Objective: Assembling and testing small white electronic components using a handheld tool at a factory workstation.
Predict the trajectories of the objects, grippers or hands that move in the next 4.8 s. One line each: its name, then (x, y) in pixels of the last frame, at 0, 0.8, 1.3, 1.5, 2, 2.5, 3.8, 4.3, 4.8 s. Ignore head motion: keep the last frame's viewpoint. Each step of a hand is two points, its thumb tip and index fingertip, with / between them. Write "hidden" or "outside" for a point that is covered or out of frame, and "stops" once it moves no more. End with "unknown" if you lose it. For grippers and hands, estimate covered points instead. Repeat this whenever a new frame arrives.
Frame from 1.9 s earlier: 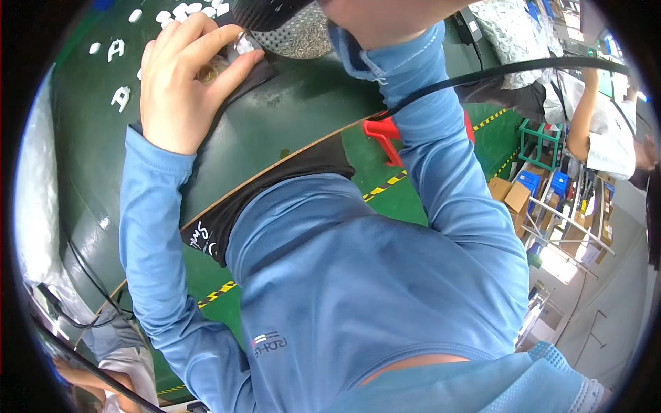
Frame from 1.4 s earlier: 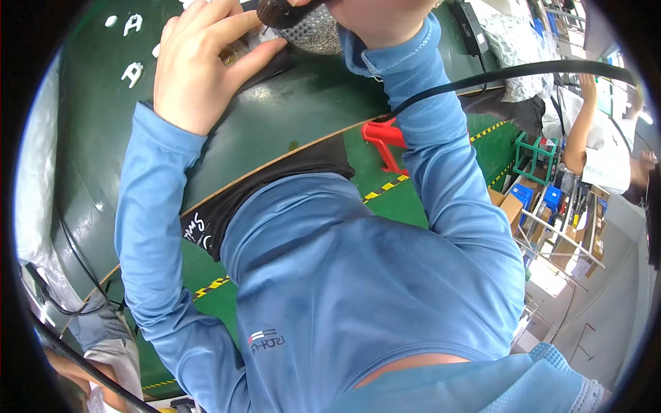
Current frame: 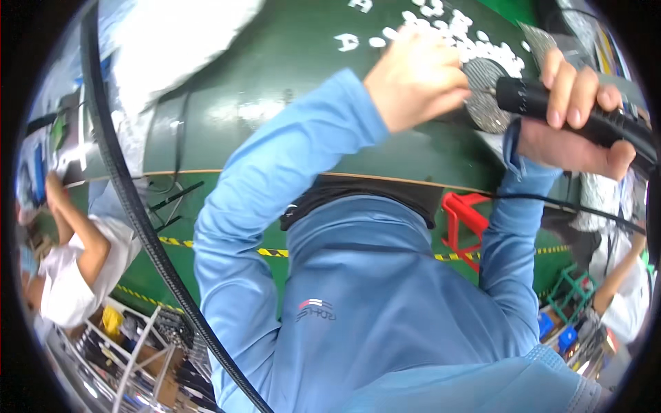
black electric screwdriver: (568, 109) (576, 114) (556, 111) (495, 88) (494, 93) (532, 76) (526, 70) (529, 74) (532, 79)
small white plastic assembly: hidden hidden (460, 88) (460, 88) (465, 90) hidden (465, 55) (444, 35) hidden
left hand: (462, 99)/(462, 90) (462, 103)/(464, 89) (454, 100)/(470, 71) (441, 95)/(449, 62) (450, 95)/(456, 77) (461, 101)/(460, 83) (442, 67)/(451, 37) (426, 21)/(431, 27) outside
right hand: (632, 179)/(614, 109) (624, 176)/(603, 104) (633, 152)/(604, 83) (598, 61)/(557, 41) (585, 60)/(533, 46) (565, 64)/(532, 37) (613, 70)/(592, 53) (602, 62)/(581, 50) (586, 58)/(567, 54)

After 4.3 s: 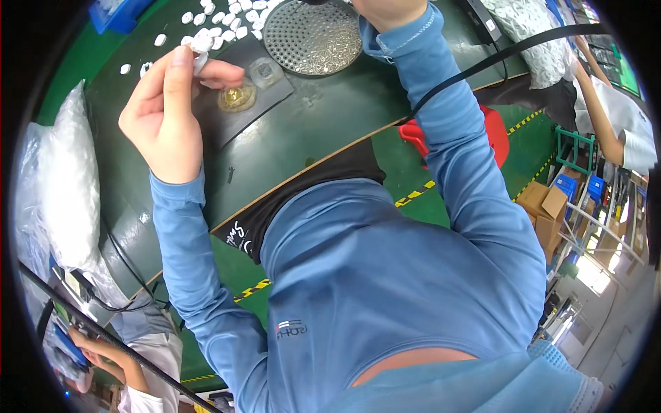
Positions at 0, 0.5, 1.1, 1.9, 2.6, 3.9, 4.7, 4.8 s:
small white plastic cap: hidden hidden (191, 21) (260, 71) (266, 73) stops
white H-shaped plastic bracket: (162, 115) (162, 115) (162, 115) (162, 115) (162, 115) (220, 38) (235, 33) (238, 30)

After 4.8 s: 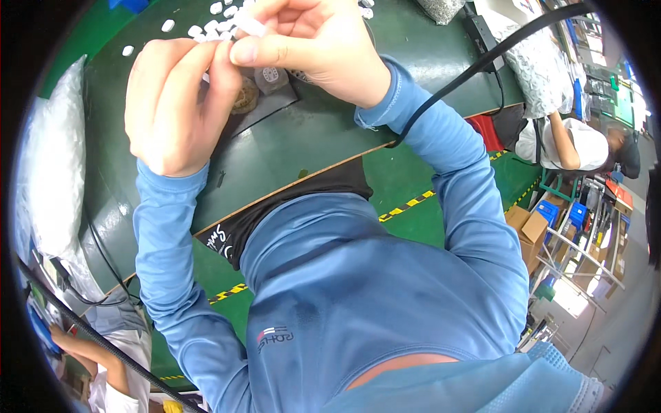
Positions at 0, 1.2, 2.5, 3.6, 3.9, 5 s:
black electric screwdriver: hidden hidden (295, 26) hidden hidden (292, 57)
white H-shaped plastic bracket: (248, 24) (262, 61) (272, 65) (269, 69) stops
left hand: (226, 51)/(217, 33) (187, 38)/(202, 30) (275, 76)/(263, 56) (270, 78)/(260, 57) stops
right hand: (239, 46)/(235, 30) (272, 73)/(266, 44) unknown

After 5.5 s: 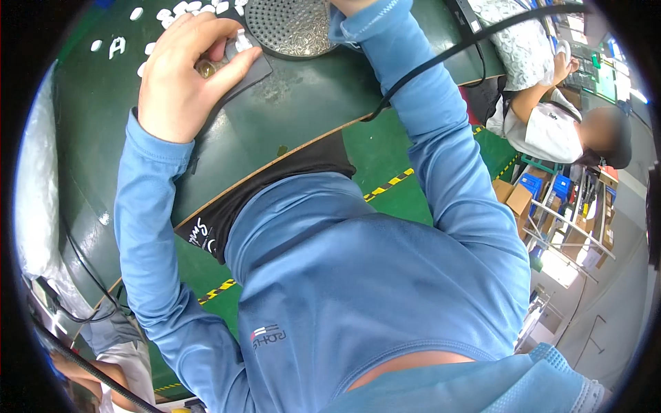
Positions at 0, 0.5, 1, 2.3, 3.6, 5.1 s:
black electric screwdriver: hidden hidden hidden (227, 33) outside hidden
left hand: (247, 52)/(236, 33) (246, 52)/(234, 31) (249, 51)/(236, 30) (245, 52)/(218, 48) unknown

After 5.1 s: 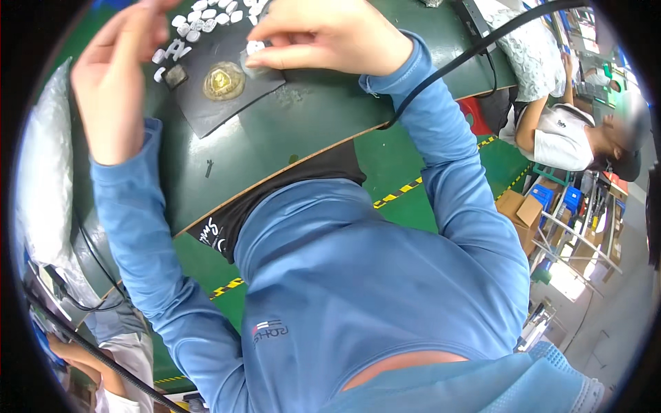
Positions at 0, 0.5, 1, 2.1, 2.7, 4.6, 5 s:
small white plastic cap: (255, 49) (248, 67) (253, 66) (250, 63) hidden hidden hidden
white H-shaped plastic bracket: (178, 50) (178, 50) (185, 47) (186, 19) (254, 54) stops
left hand: (151, 7)/outside (131, 53)/(130, 52) (176, 43)/(167, 41) (161, 34)/(169, 18) (199, 38)/(207, 30) (257, 71)/(245, 52) (257, 70)/(245, 51)
right hand: (261, 59)/(260, 39) (254, 63)/(258, 49) (255, 54)/(259, 40) (188, 1)/(187, 8) (262, 66)/(246, 40) unknown

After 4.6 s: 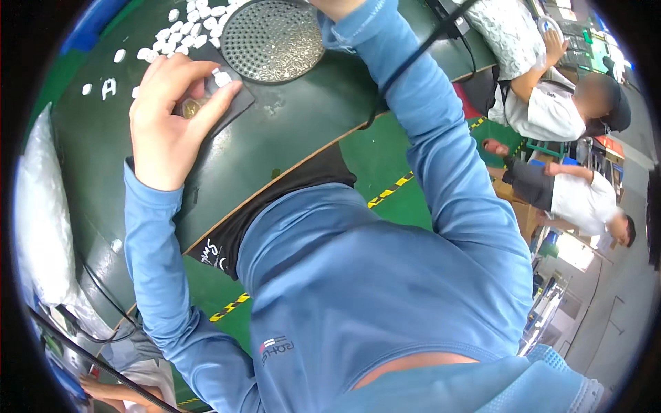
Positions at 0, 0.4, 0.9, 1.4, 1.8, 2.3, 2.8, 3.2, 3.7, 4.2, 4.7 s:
black electric screwdriver: hidden hidden hidden hidden (242, 46) (241, 51) (237, 53) (237, 57) (212, 71) (240, 49) hidden

